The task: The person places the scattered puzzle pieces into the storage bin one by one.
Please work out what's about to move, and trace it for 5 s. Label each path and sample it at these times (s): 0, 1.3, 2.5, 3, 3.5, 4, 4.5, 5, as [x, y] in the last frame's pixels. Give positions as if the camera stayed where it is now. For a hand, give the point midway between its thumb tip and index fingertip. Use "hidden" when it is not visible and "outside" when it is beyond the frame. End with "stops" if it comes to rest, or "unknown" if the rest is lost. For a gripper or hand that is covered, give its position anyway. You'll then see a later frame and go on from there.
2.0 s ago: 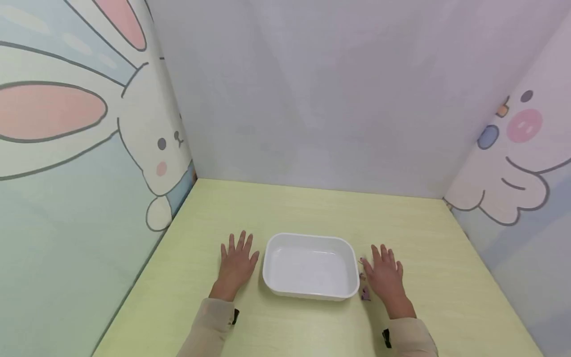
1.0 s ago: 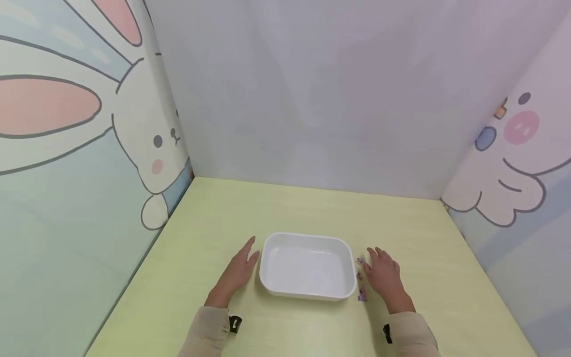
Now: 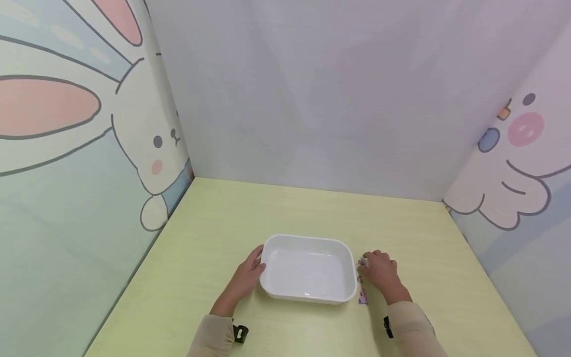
small purple and orange puzzle piece: [360, 263] [360, 262] [358, 248] [353, 243] [347, 237] [337, 233] [319, 229] [305, 233]
right hand: [365, 266] [361, 267] [358, 252] [353, 246] [348, 240] [335, 238] [317, 234] [302, 238]

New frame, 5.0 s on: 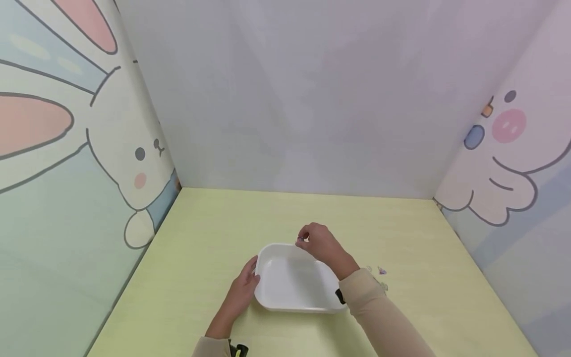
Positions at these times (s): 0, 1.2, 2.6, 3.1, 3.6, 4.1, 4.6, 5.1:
small purple and orange puzzle piece: [300, 241] [274, 261] hidden hidden hidden [272, 270] stops
right hand: [297, 246] [273, 265] [269, 275] [270, 275] [270, 273] [269, 269] [288, 251] [315, 240]

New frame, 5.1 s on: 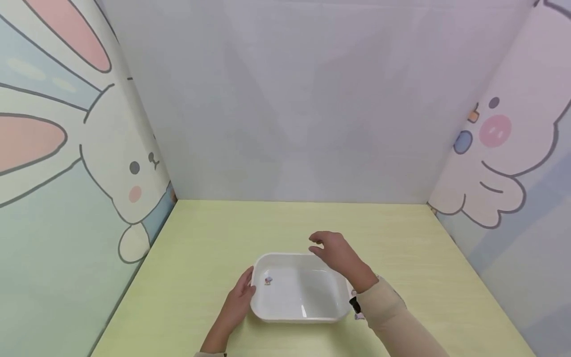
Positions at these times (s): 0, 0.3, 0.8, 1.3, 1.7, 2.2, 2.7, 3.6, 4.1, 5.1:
tiny pale pink puzzle piece: [366, 275] [366, 275] [366, 275] [366, 275] [366, 275] [366, 275] [367, 275] [367, 274] [366, 269] [352, 253]
right hand: [310, 249] [322, 246] [348, 245] [367, 258] [371, 268] [371, 278] [370, 280] [372, 280] [370, 276] [355, 258]

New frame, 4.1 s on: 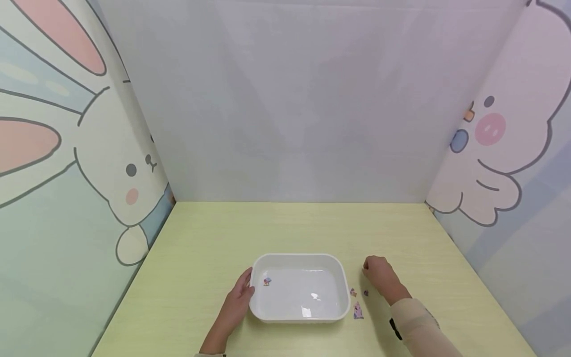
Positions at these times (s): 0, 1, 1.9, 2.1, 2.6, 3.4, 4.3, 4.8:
tiny pale pink puzzle piece: [364, 269] [350, 253] [317, 249] [310, 250] [296, 254] hidden hidden hidden
right hand: [368, 275] [353, 257] [319, 253] [312, 254] [297, 259] [285, 270] [282, 279] [285, 280]

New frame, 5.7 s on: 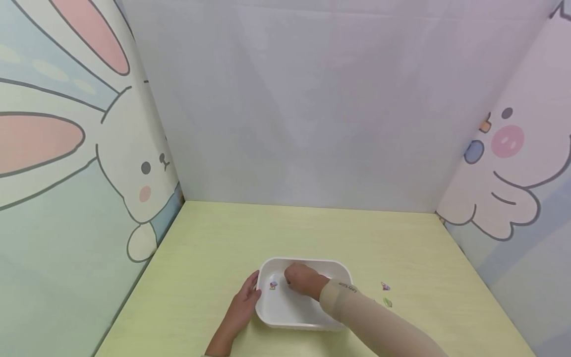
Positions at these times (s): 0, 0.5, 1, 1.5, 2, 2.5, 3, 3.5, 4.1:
right hand: [292, 290] [291, 290] [288, 289] [294, 287] [308, 283] [322, 279] [338, 273] [360, 273] [381, 285]

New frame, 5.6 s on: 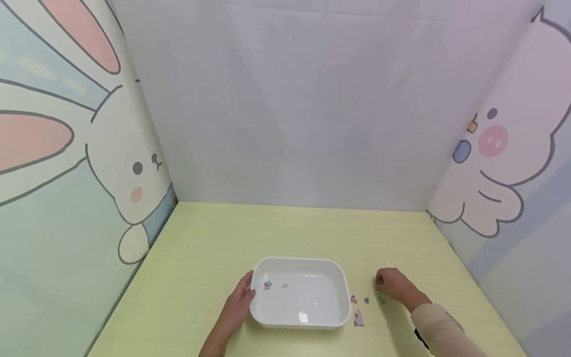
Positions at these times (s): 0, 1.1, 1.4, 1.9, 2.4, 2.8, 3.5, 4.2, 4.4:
small pink and purple puzzle piece: [378, 285] [376, 282] [375, 279] [372, 275] [365, 269] [359, 262] [335, 259] [317, 266] [313, 270]
right hand: [381, 289] [378, 289] [377, 287] [372, 282] [365, 276] [357, 270] [333, 267] [317, 275] [314, 279]

